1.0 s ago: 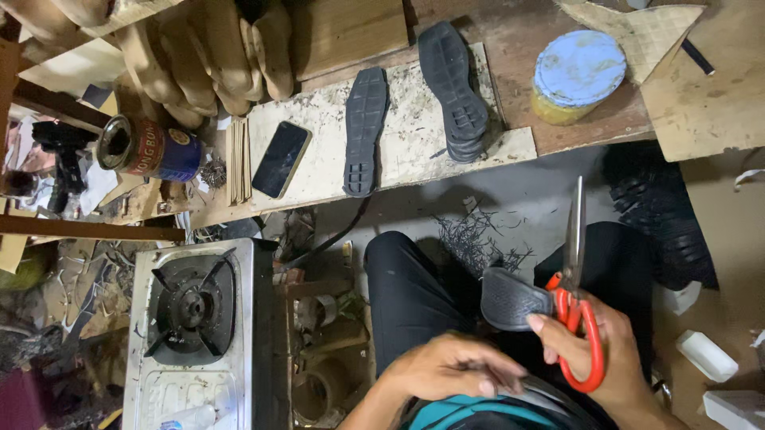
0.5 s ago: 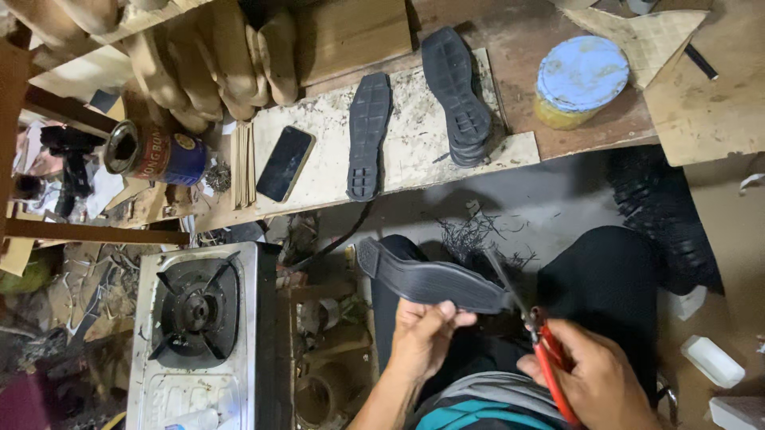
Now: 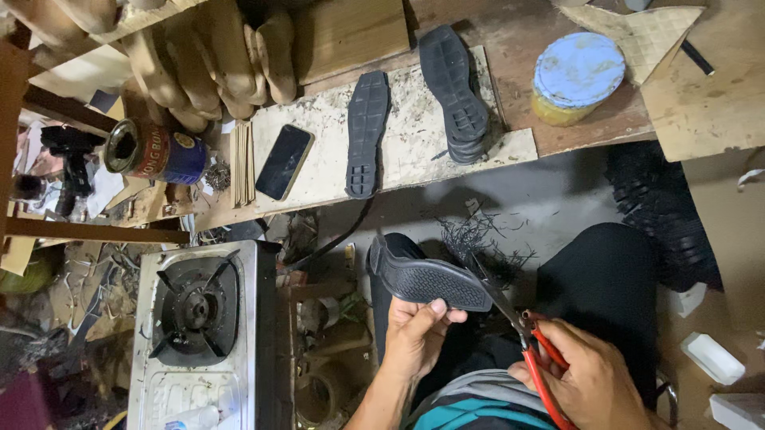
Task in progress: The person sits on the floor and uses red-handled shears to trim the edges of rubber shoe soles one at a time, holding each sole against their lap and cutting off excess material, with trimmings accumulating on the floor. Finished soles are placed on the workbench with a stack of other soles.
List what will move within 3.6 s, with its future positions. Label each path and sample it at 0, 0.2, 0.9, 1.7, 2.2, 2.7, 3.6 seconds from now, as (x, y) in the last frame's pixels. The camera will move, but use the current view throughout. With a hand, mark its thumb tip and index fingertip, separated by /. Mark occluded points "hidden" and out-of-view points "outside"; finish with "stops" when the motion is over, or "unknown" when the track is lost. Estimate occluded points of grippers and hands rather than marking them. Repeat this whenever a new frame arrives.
red-handled shears: (526, 334) (526, 336) (537, 357) (539, 361) (536, 360) (531, 356) (530, 369)
black rubber shoe sole: (427, 279) (427, 282) (420, 285) (431, 295) (430, 296) (468, 306) (461, 312)
left hand: (440, 302)/(439, 282) (441, 304)/(440, 282) (434, 311)/(435, 287) (443, 329)/(447, 305) (440, 330)/(444, 306) (458, 309)/(460, 281) (458, 307)/(450, 275)
right hand: (508, 366)/(525, 316) (507, 366)/(526, 315) (540, 398)/(542, 355) (542, 403)/(538, 353) (531, 396)/(534, 347) (518, 375)/(539, 370) (525, 399)/(531, 382)

